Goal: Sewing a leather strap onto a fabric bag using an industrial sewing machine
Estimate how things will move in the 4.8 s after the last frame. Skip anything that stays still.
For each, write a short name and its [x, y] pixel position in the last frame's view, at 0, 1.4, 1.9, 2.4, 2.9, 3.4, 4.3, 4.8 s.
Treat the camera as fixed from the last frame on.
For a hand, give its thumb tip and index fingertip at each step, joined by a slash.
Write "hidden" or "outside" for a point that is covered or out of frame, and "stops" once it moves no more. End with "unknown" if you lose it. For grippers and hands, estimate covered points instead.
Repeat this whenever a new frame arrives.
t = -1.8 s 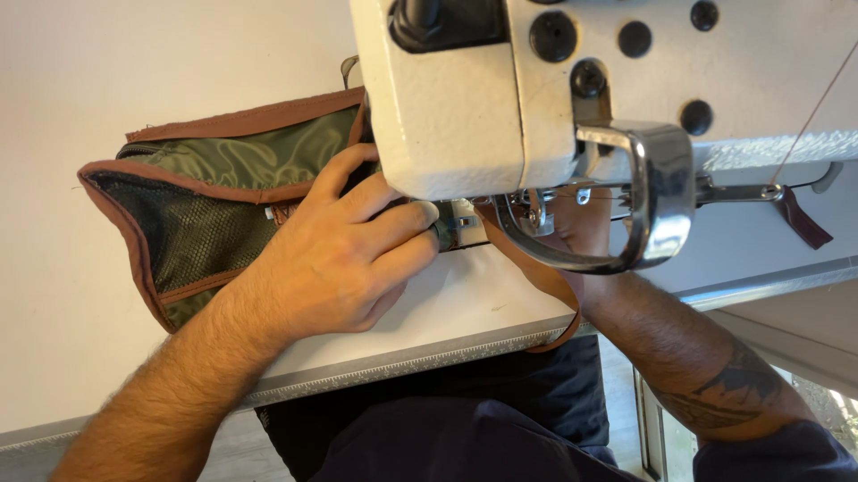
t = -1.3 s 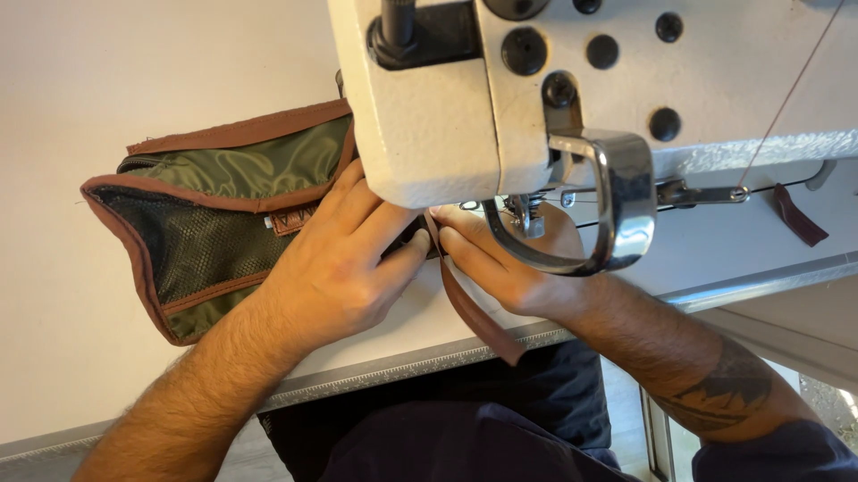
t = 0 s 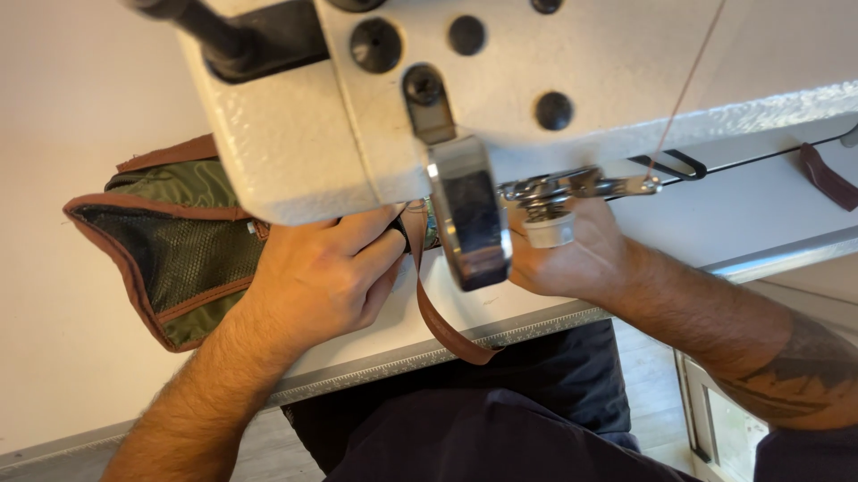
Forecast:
green fabric bag with brown trim: [221, 234] [217, 234] [214, 223] [214, 213] [216, 211] [218, 214] [213, 210] [211, 213]
long brown leather strap: [429, 308] [450, 301] [458, 288] [457, 285] [456, 286] [441, 295] [453, 281] [463, 277]
left hand: [392, 245]/[382, 249] [391, 231]/[377, 246] [390, 226]/[376, 239] [385, 210]/[367, 229] [391, 215]/[379, 222] [385, 217]/[387, 216] [391, 219]/[396, 201] [391, 219]/[387, 207]
right hand: [513, 173]/[486, 178] [443, 242]/[419, 211] [441, 239]/[420, 204] [441, 224]/[418, 191] [449, 239]/[426, 209] [531, 179]/[499, 185] [457, 236]/[422, 211] [459, 243]/[427, 215]

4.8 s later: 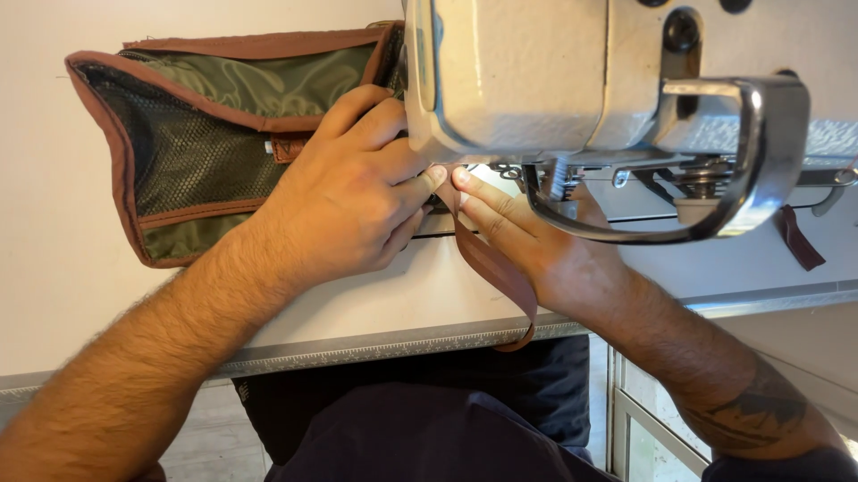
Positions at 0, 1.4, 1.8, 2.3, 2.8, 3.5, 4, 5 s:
green fabric bag with brown trim: [244, 145] [243, 111] [242, 112] [252, 117] [239, 112] [251, 113] [244, 108] [272, 104]
long brown leather strap: [488, 265] [488, 258] [459, 265] [421, 283] [548, 233] [460, 274] [465, 270] [480, 273]
left hand: [430, 193]/[430, 179] [421, 173]/[417, 166] [423, 169]/[395, 170] [431, 168]/[406, 167] [439, 184]/[416, 172] [449, 182]/[421, 185] [434, 175]/[413, 183] [440, 173]/[451, 160]
right hand: [485, 232]/[460, 198] [534, 187]/[498, 165] [470, 206]/[464, 189] [435, 189]/[441, 188] [494, 182]/[477, 162] [465, 215]/[446, 197] [476, 212]/[450, 191] [508, 193]/[515, 187]

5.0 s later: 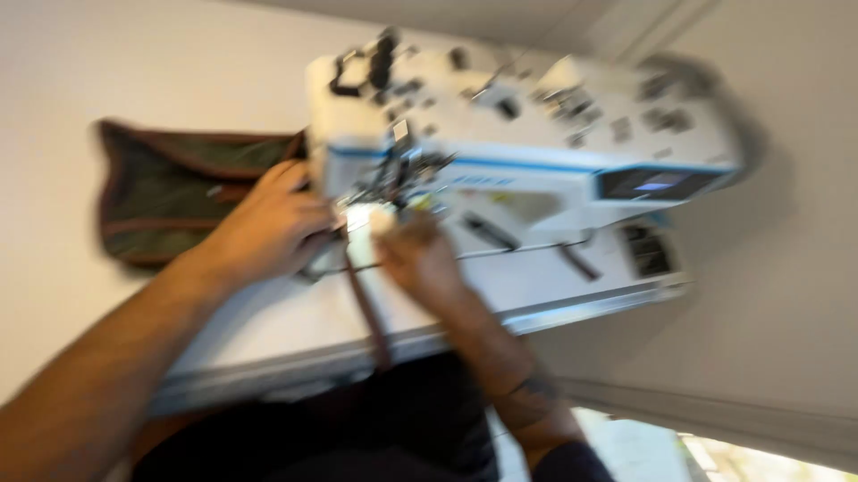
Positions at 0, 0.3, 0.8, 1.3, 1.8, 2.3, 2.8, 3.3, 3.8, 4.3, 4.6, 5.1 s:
green fabric bag with brown trim: [208, 191] [207, 193] [227, 172] [208, 192] [218, 184] [219, 182] [211, 178] [216, 176] [214, 176] [212, 181] [205, 182] [206, 184]
long brown leather strap: [365, 303] [354, 299] [367, 293] [357, 293] [353, 289] [352, 288] [365, 275] [366, 268] [365, 267] [333, 279] [388, 253] [349, 274]
left hand: [328, 234]/[333, 223] [330, 229]/[328, 225] [346, 227]/[346, 220] [336, 229]/[338, 222] [335, 225]/[338, 221] [347, 222]/[349, 217] [333, 217]/[333, 213] [334, 205]/[324, 209] [330, 199]/[317, 214] [333, 202]/[321, 211] [333, 209]/[310, 213] [344, 204]/[316, 217]
right hand: [378, 246]/[381, 241] [377, 233]/[389, 237] [386, 238]/[378, 236] [368, 249]/[360, 238] [366, 246]/[360, 231] [385, 246]/[377, 226] [369, 241]/[354, 217] [366, 242]/[346, 213] [367, 243]/[350, 214] [340, 218]/[341, 218] [365, 221]/[368, 231] [339, 226]/[340, 227]

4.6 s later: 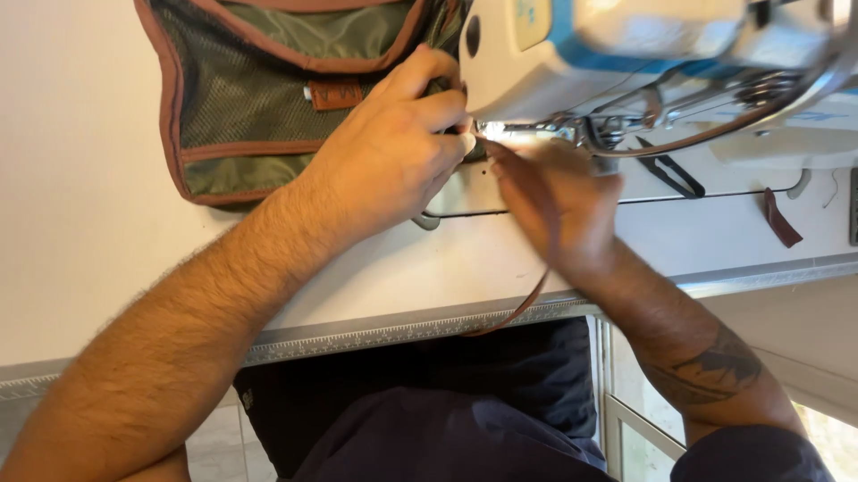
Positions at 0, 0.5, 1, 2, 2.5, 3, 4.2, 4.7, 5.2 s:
green fabric bag with brown trim: [298, 94] [298, 96] [323, 94] [329, 95] [330, 98] [315, 98] [323, 99] [333, 98] [314, 95]
long brown leather strap: [547, 221] [489, 247] [469, 253] [478, 241] [470, 241] [467, 242] [414, 264] [405, 257] [423, 248]
left hand: [476, 147]/[440, 149] [492, 140]/[445, 154] [484, 126]/[470, 147] [500, 140]/[472, 145] [497, 137]/[459, 151] [467, 131]/[448, 154] [441, 157]/[435, 151] [439, 144]/[463, 141] [468, 129]/[442, 126]
right hand: [514, 166]/[516, 182] [488, 178]/[483, 175] [487, 196]/[486, 176] [478, 209]/[483, 179] [477, 216]/[481, 176] [477, 211]/[481, 170] [476, 215]/[461, 167] [480, 214]/[478, 176] [477, 219]/[463, 164]

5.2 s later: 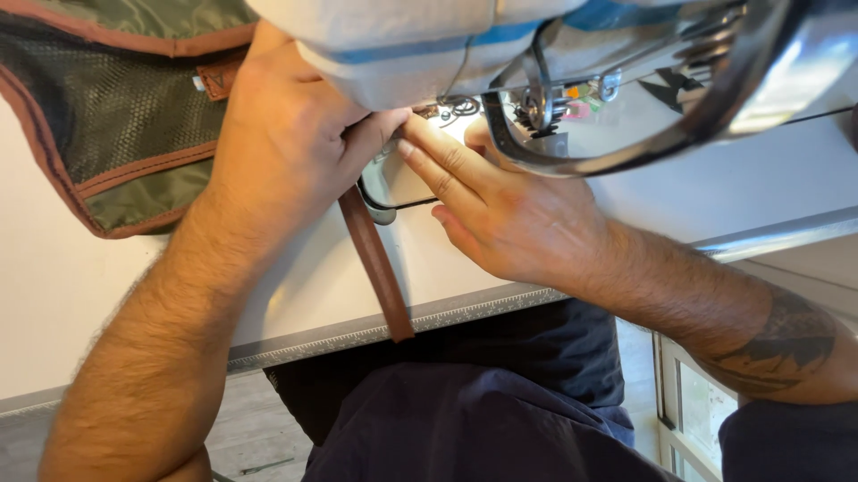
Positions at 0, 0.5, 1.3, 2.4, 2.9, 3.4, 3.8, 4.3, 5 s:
green fabric bag with brown trim: [188, 94] [183, 95] [181, 117] [159, 128] [236, 198] [327, 268] [341, 271] [339, 256] [339, 243]
long brown leather strap: [370, 248] [369, 250] [387, 252] [385, 272] [377, 282] [426, 294] [444, 273] [458, 286] [453, 276]
left hand: [403, 93]/[364, 98] [396, 103]/[375, 95] [394, 99]/[376, 97] [344, 213]/[369, 70] [350, 112]/[306, 65] [317, 146]/[291, 120] [353, 162]/[318, 139] [437, 219]/[445, 210] [427, 145]/[421, 137]
right hand: [438, 201]/[405, 140] [431, 201]/[407, 138] [433, 200]/[409, 135] [438, 213]/[409, 152] [444, 224]/[396, 172] [472, 211]/[444, 182] [487, 195]/[458, 180] [491, 185]/[462, 174] [521, 180]/[523, 167]

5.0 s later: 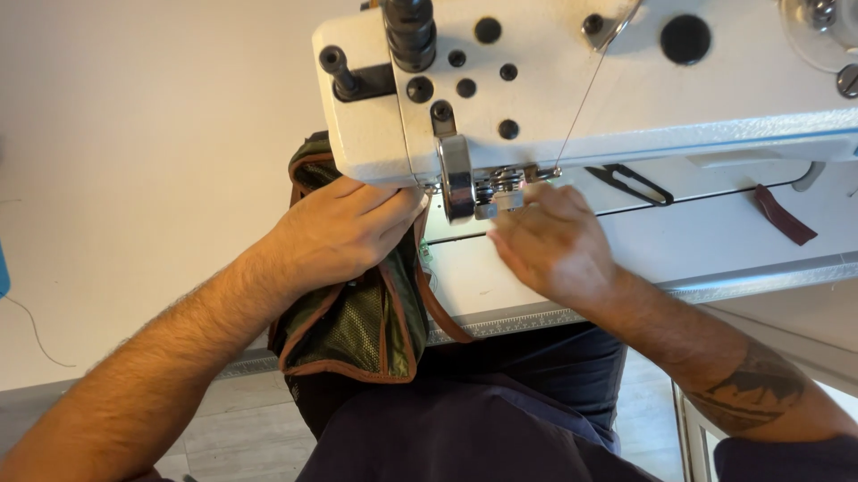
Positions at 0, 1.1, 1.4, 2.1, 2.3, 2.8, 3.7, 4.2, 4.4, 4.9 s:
green fabric bag with brown trim: [355, 268] [360, 268] [360, 262] [367, 268] [366, 261] [356, 255] [355, 249] [356, 249] [356, 248] [364, 251]
long brown leather strap: [429, 295] [415, 291] [416, 285] [425, 283] [424, 279] [418, 282] [419, 280] [423, 277] stops
left hand: [414, 209]/[412, 204] [412, 207]/[416, 193] [414, 209]/[417, 198] [410, 199]/[416, 189] [404, 197]/[408, 190] [399, 200]/[405, 188] [402, 197]/[408, 183] stops
right hand: [488, 234]/[490, 225] [449, 229]/[432, 199] [446, 225]/[427, 203] [454, 226]/[426, 209] [447, 223]/[423, 204] [442, 233]/[426, 205] stops

